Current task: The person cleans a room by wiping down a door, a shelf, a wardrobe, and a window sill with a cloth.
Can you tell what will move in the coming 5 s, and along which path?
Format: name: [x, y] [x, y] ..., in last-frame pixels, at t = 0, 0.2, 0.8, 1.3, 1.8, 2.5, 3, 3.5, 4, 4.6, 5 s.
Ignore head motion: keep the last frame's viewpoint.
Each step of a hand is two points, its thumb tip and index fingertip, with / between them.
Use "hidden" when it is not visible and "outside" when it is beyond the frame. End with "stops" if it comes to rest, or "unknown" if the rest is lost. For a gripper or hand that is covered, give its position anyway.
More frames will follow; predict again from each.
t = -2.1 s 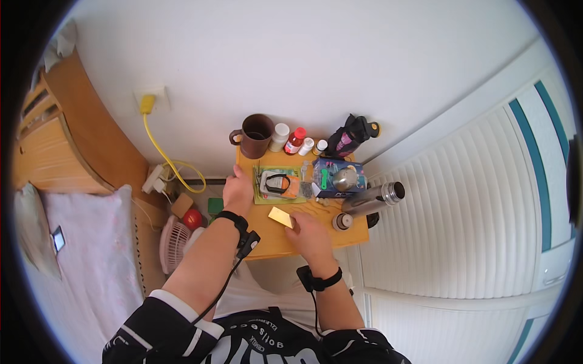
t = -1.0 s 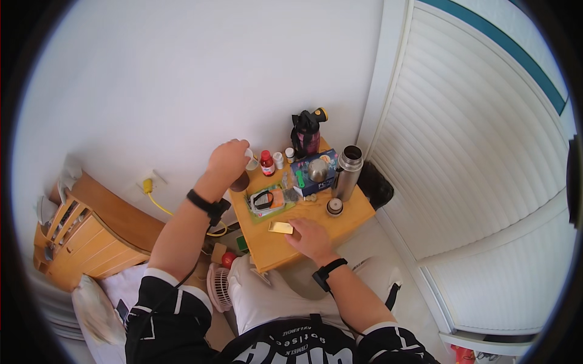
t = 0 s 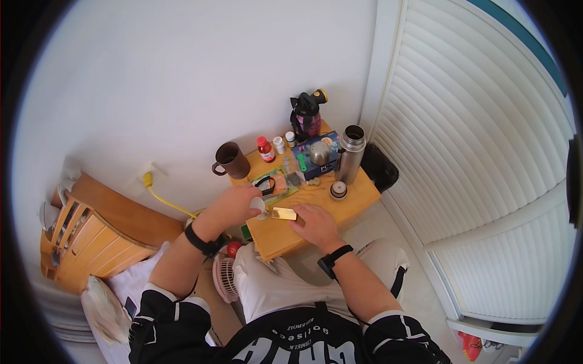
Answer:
gold rectangular case: [284, 214] [285, 214] [292, 220] stops
red pill bottle: [265, 149] [265, 149] [263, 151] [281, 196] [284, 205] [283, 201] stops
left hand: [258, 212]/[258, 199] [258, 180]/[254, 171] [260, 149]/[257, 141] [275, 197]/[273, 189] [280, 206]/[278, 199] [271, 187]/[268, 184] [267, 191]/[262, 187] [258, 165]/[261, 165] [266, 176]/[268, 176] [286, 196]/[283, 190] [275, 198]/[273, 192]
right hand: [294, 222]/[296, 210] [296, 222]/[297, 210] [299, 226]/[299, 214] [301, 233]/[302, 224] [301, 232]/[300, 221] [298, 228]/[300, 216] stops

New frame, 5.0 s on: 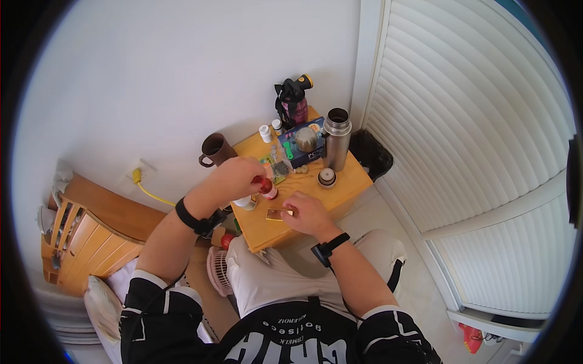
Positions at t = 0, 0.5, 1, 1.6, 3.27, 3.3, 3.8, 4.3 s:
small white pill bottle: [265, 133] [265, 133] [265, 133] [267, 136] [274, 186] stops
small white-capped bottle with dark and yellow label: [277, 126] [277, 126] [277, 126] hidden [280, 143] [282, 153] [288, 180] [288, 180]
left hand: [260, 187]/[258, 181] [255, 189]/[254, 183] [217, 182]/[217, 189] [231, 183]/[236, 193] [228, 185]/[234, 195] [228, 185]/[233, 196] [228, 183]/[232, 192] [245, 199]/[237, 188]
right hand: [285, 214]/[289, 208] [285, 214]/[289, 209] [280, 226]/[279, 215] [273, 130]/[272, 128] [283, 144]/[280, 135] [288, 157]/[283, 145] [293, 190]/[293, 171] [300, 204]/[302, 204]

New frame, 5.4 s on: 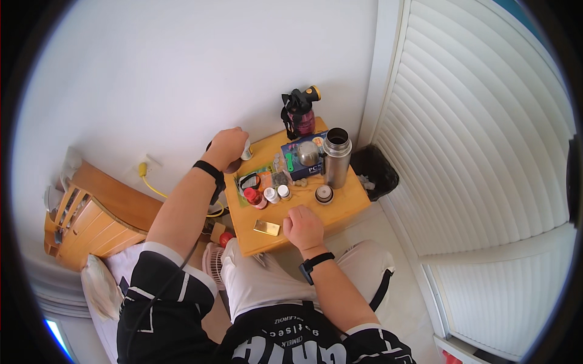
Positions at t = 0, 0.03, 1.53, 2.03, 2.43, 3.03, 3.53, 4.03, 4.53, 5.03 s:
gold rectangular case: [267, 227] [267, 227] [267, 227] [267, 227] [267, 227] [267, 227] [267, 227] [267, 227] [255, 170] hidden
small white pill bottle: [271, 195] [271, 195] [271, 195] [265, 145] [268, 139] stops
small white-capped bottle with dark and yellow label: [284, 192] [284, 192] [284, 192] [284, 192] [284, 192] [283, 191] [281, 136] stops
left hand: [241, 147]/[242, 141] [240, 147]/[242, 142] [261, 168]/[261, 155] [258, 144]/[261, 135] [260, 136]/[263, 132] [279, 195]/[281, 184] [277, 132]/[276, 130] [264, 199]/[268, 190] [246, 178]/[249, 173] [248, 152]/[250, 148]
right hand: [291, 217]/[293, 216] [291, 217]/[293, 216] [291, 219]/[295, 219] [290, 220]/[293, 220] [288, 219]/[291, 219] [287, 220]/[290, 219] [287, 220]/[291, 220] [289, 221]/[291, 218] [293, 220]/[294, 219] [279, 216]/[282, 213]

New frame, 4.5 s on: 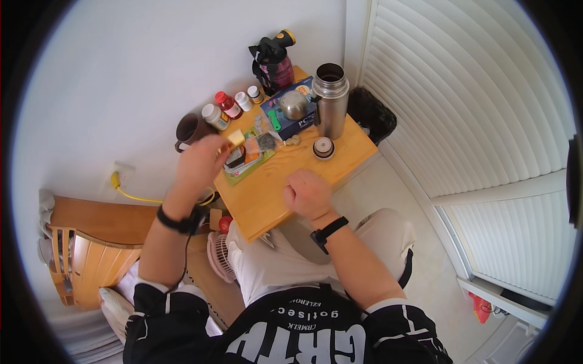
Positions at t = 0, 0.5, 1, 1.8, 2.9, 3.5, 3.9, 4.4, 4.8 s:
left hand: [226, 153]/[227, 145] [221, 124]/[224, 119] [244, 224]/[237, 211] [278, 235]/[263, 221] [290, 158]/[286, 151] [293, 150]/[288, 146] [294, 148]/[290, 147] [295, 152]/[291, 147] [294, 155]/[291, 148]
right hand: [290, 186]/[291, 185] [274, 186]/[276, 181] [257, 191]/[258, 185] [297, 194]/[294, 188] [299, 163]/[301, 144] [301, 149]/[308, 135] [302, 149]/[306, 138] [302, 151]/[305, 140] [300, 154]/[305, 144]

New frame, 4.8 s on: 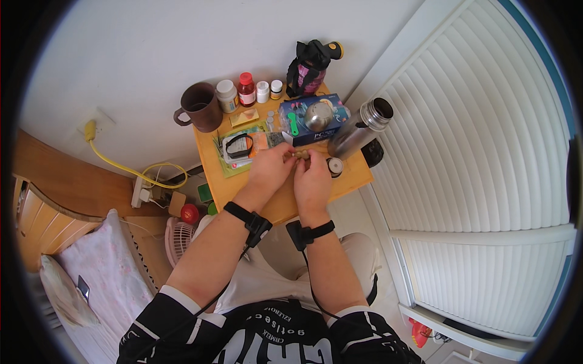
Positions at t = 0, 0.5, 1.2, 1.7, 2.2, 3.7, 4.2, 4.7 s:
left hand: [294, 159]/[292, 152] [294, 159]/[290, 153] [295, 158]/[293, 156] [294, 160]/[292, 155] [295, 159]/[292, 154] [292, 155]/[286, 146] [290, 152]/[282, 146] [287, 153]/[280, 146]

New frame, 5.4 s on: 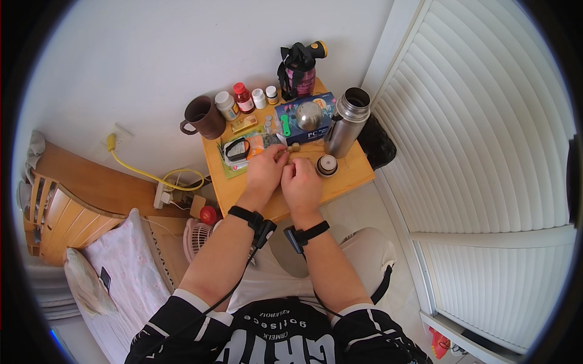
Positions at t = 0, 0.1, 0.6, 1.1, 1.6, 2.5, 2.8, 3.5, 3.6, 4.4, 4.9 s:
left hand: [288, 154]/[282, 149] [288, 155]/[283, 148] [288, 155]/[283, 147] [252, 231]/[246, 224] [185, 334]/[168, 337] [58, 155]/[59, 141] [69, 126]/[69, 122] unknown
right hand: [292, 163]/[294, 164] [293, 164]/[294, 165] [293, 163]/[294, 165] [290, 168]/[293, 166] [268, 251]/[272, 250] unknown

